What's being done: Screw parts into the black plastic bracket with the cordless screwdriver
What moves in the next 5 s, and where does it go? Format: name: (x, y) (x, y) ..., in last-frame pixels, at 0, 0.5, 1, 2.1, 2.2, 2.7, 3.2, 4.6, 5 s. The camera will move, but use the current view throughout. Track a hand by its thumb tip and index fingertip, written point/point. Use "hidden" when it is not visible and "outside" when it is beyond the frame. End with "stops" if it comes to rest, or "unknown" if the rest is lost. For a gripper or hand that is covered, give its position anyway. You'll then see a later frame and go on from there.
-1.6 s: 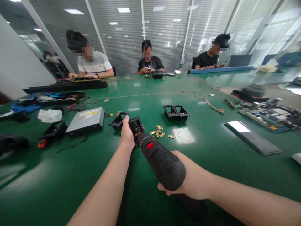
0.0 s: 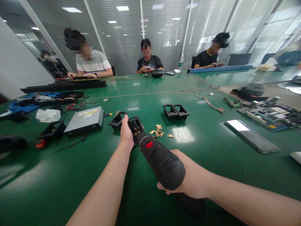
black cordless screwdriver: (161, 162) (161, 162) (163, 161) (160, 163) (159, 164) (159, 165) (156, 166) (155, 162) (158, 160)
right hand: (163, 196)/(162, 179) (163, 196)/(159, 177) (163, 195)/(162, 180) (160, 197)/(158, 178) (158, 195)/(159, 177) (157, 195)/(157, 177) (159, 199)/(156, 178) (158, 200)/(157, 181) (159, 198)/(159, 178)

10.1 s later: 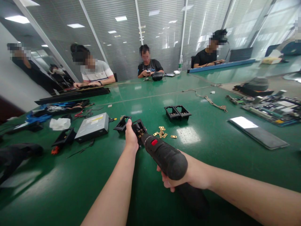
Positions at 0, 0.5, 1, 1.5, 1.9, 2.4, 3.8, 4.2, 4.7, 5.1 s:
black cordless screwdriver: (165, 156) (165, 156) (166, 156) (169, 156) (166, 160) (164, 163) stops
right hand: (165, 192)/(159, 173) (166, 194)/(164, 176) (165, 193)/(163, 176) (167, 195)/(168, 178) (165, 199)/(167, 183) (165, 200)/(168, 186) (167, 205)/(169, 188) (165, 202)/(168, 186) (166, 204)/(170, 190) (166, 203)/(168, 187)

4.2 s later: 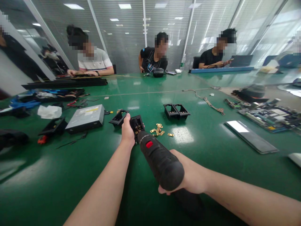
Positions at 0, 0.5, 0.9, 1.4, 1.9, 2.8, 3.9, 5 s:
black cordless screwdriver: (160, 162) (161, 161) (161, 161) (161, 161) (167, 153) stops
right hand: (159, 201)/(164, 185) (161, 203)/(165, 189) (160, 202)/(163, 185) (161, 205)/(162, 183) (163, 191)/(157, 171) (158, 177)/(154, 161) (161, 178)/(157, 164) (161, 178)/(159, 163)

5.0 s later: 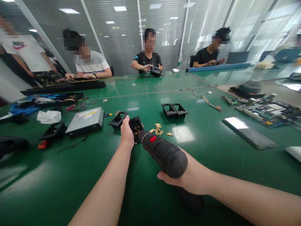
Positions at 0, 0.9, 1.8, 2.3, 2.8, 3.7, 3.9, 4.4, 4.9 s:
black cordless screwdriver: (164, 153) (161, 155) (160, 155) (161, 155) (159, 160) (159, 170) (161, 171) (159, 174) (160, 171)
left hand: (128, 117)/(137, 120) (128, 116)/(137, 120) (127, 116)/(137, 120) (124, 116)/(132, 121) (121, 116)/(131, 121) (115, 118)/(130, 120) stops
right hand: (161, 177)/(158, 163) (159, 188)/(162, 174) (158, 188)/(160, 176) (157, 188)/(158, 172) (158, 192)/(159, 174) (157, 201)/(157, 183) (155, 196)/(158, 184) (156, 195)/(159, 186) (158, 198)/(159, 186)

